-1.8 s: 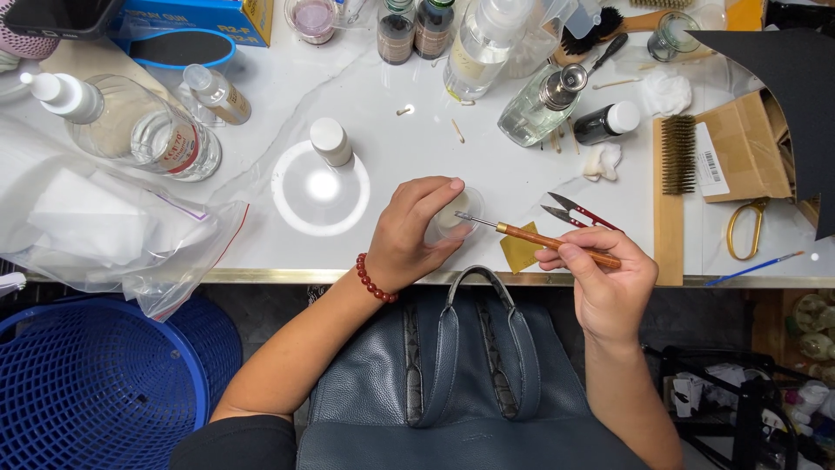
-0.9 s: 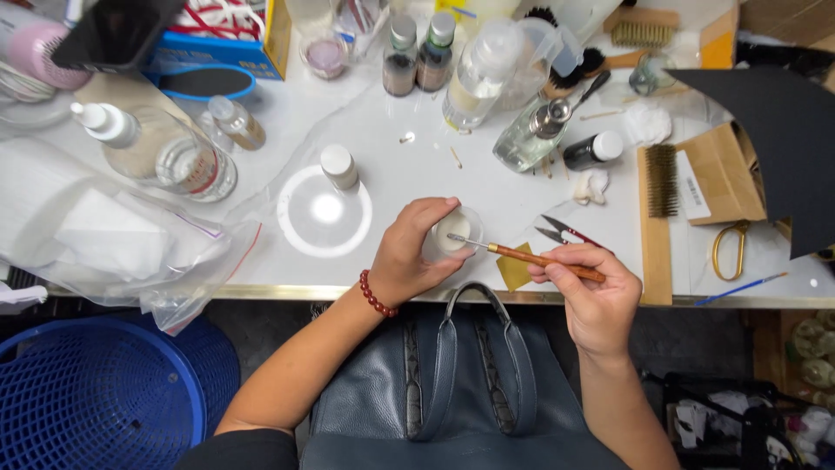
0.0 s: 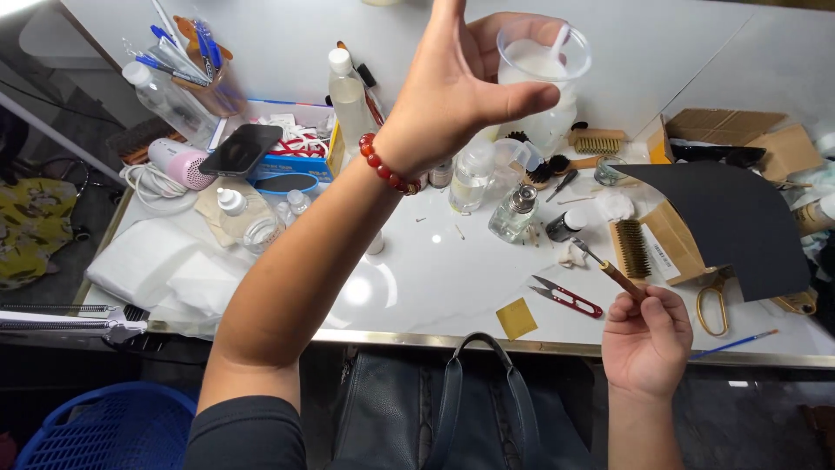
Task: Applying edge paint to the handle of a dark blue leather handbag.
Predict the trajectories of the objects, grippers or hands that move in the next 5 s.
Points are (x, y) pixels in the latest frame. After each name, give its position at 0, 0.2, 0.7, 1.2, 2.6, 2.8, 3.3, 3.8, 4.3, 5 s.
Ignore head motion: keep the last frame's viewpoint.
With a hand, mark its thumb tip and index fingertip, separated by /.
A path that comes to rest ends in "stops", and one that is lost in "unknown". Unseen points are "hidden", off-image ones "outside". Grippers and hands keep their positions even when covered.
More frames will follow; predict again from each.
small clear plastic cup of white edge paint: (541, 63) (546, 89) (487, 272) (483, 298) (484, 296) (484, 297) (486, 301) (487, 304) stops
wooden-handled edge paint applicator: (618, 277) (627, 290) (606, 319) (555, 318) (561, 333) (563, 329) (564, 330) (563, 333) (566, 330) (555, 318)
left hand: (550, 97)/outside (552, 126)/outside (496, 304)/(462, 212) (492, 319)/(468, 258) (496, 319)/(477, 266) (495, 320)/(475, 266) (495, 324)/(479, 270) (496, 325)/(479, 272) (490, 329)/(472, 266) (491, 334)/(470, 264)
right hand: (650, 298)/(650, 296) (657, 309)/(655, 305) (644, 332)/(653, 317) (582, 320)/(586, 312) (567, 335)/(578, 315) (572, 337)/(588, 314) (572, 339)/(589, 314) (569, 333)/(581, 323) (580, 337)/(595, 322) (578, 311)/(579, 313)

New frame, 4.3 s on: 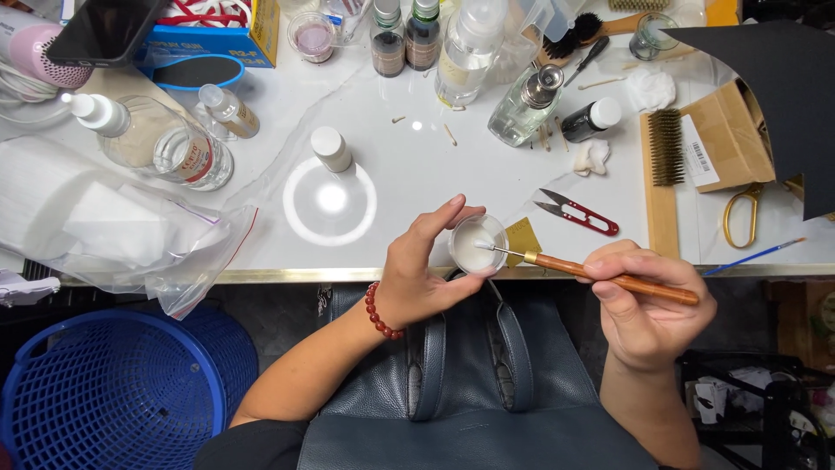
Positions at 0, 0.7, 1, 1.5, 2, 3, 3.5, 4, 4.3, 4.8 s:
small clear plastic cup of white edge paint: (478, 244) (475, 247) (472, 242) (464, 235) stops
wooden-handled edge paint applicator: (587, 272) (568, 247) (564, 241) (557, 245) (551, 235) (545, 233) (540, 231) stops
left hand: (486, 272)/(459, 198) (488, 277)/(456, 192) (484, 273)/(451, 191) (480, 262)/(448, 183) (479, 259)/(447, 181) (474, 262)/(438, 177) stops
right hand: (604, 280)/(628, 263) (601, 238)/(601, 240) (599, 240)/(602, 238) (586, 237)/(589, 235) (582, 233)/(585, 231) (574, 230)/(577, 228) stops

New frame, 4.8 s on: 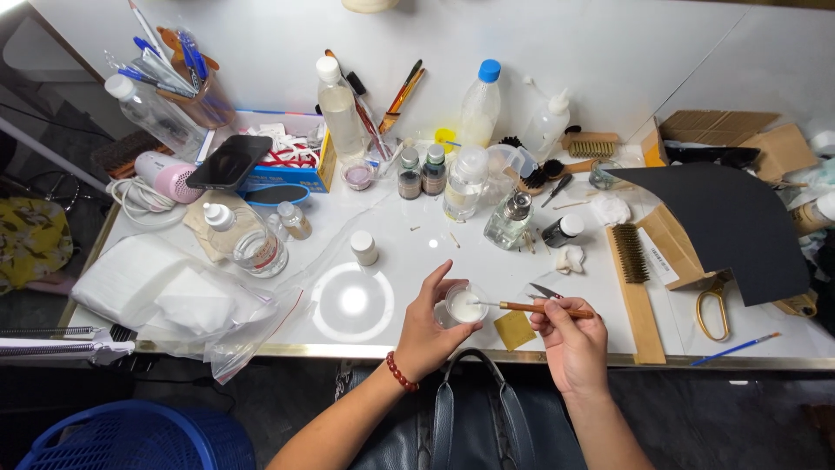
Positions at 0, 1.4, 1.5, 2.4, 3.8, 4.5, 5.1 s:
wooden-handled edge paint applicator: (530, 308) (525, 310) (523, 315) (516, 326) stops
left hand: (481, 329)/(450, 263) (477, 323)/(449, 259) (475, 321)/(447, 258) (471, 328)/(446, 264) (437, 339)/(427, 303) (448, 330)/(439, 279) (465, 336)/(453, 268)
right hand: (554, 307)/(555, 307) (549, 311)/(549, 308) (545, 312)/(545, 309) (519, 335)/(518, 322) stops

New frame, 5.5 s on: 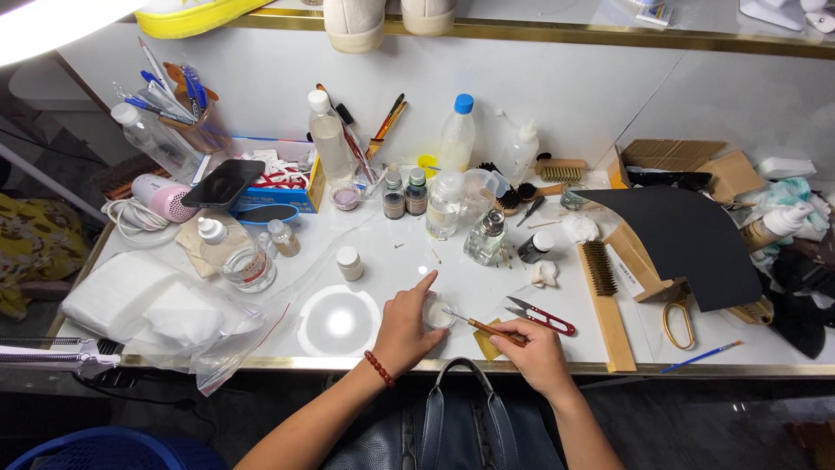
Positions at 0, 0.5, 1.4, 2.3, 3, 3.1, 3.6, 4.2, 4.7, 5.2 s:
right hand: (493, 340)/(492, 328) (499, 336)/(501, 325) (497, 331)/(496, 326) (493, 335)/(493, 323) (481, 330)/(481, 310) (484, 333)/(481, 316) (485, 326)/(472, 309) (478, 328)/(468, 310) stops

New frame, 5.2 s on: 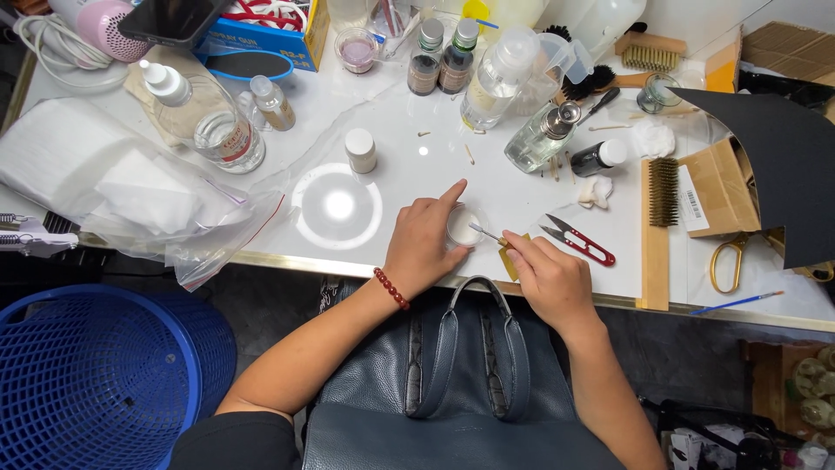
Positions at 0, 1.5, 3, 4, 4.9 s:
wooden-handled edge paint applicator: (517, 249) (538, 285) (516, 313) (526, 308) (518, 326)
left hand: (466, 250)/(463, 180) (453, 308)/(472, 305) (451, 308)/(459, 307) stops
right hand: (511, 251)/(507, 234) (533, 285)/(533, 265) (507, 318)/(511, 301) (520, 309)/(525, 292) (515, 324)/(517, 309)

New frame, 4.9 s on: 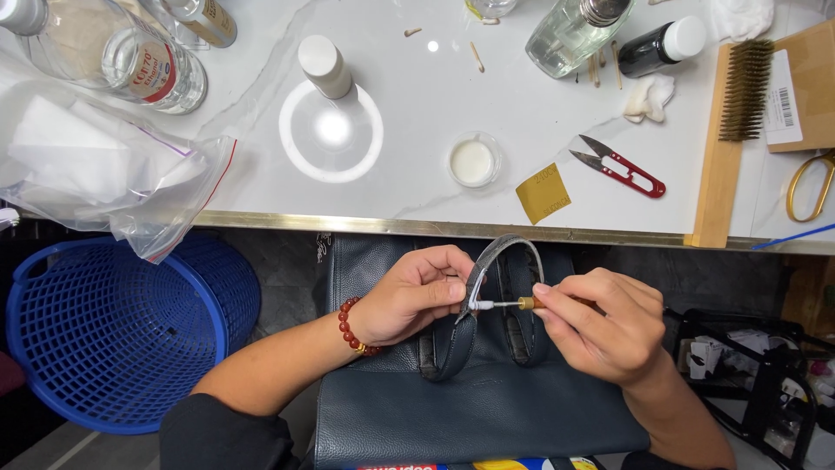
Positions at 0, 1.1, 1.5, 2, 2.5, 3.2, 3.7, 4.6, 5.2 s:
wooden-handled edge paint applicator: (543, 303) (540, 301) (541, 302) (549, 287) (559, 270) (556, 276) (556, 282) (560, 284) (543, 303)
right hand: (539, 298)/(542, 283) (538, 297)/(541, 281) (538, 299)/(542, 282) (545, 285)/(554, 268) (549, 278)/(557, 261) (548, 276)/(558, 257) (544, 285)/(553, 269) (553, 280)/(562, 267) (539, 302)/(540, 288)

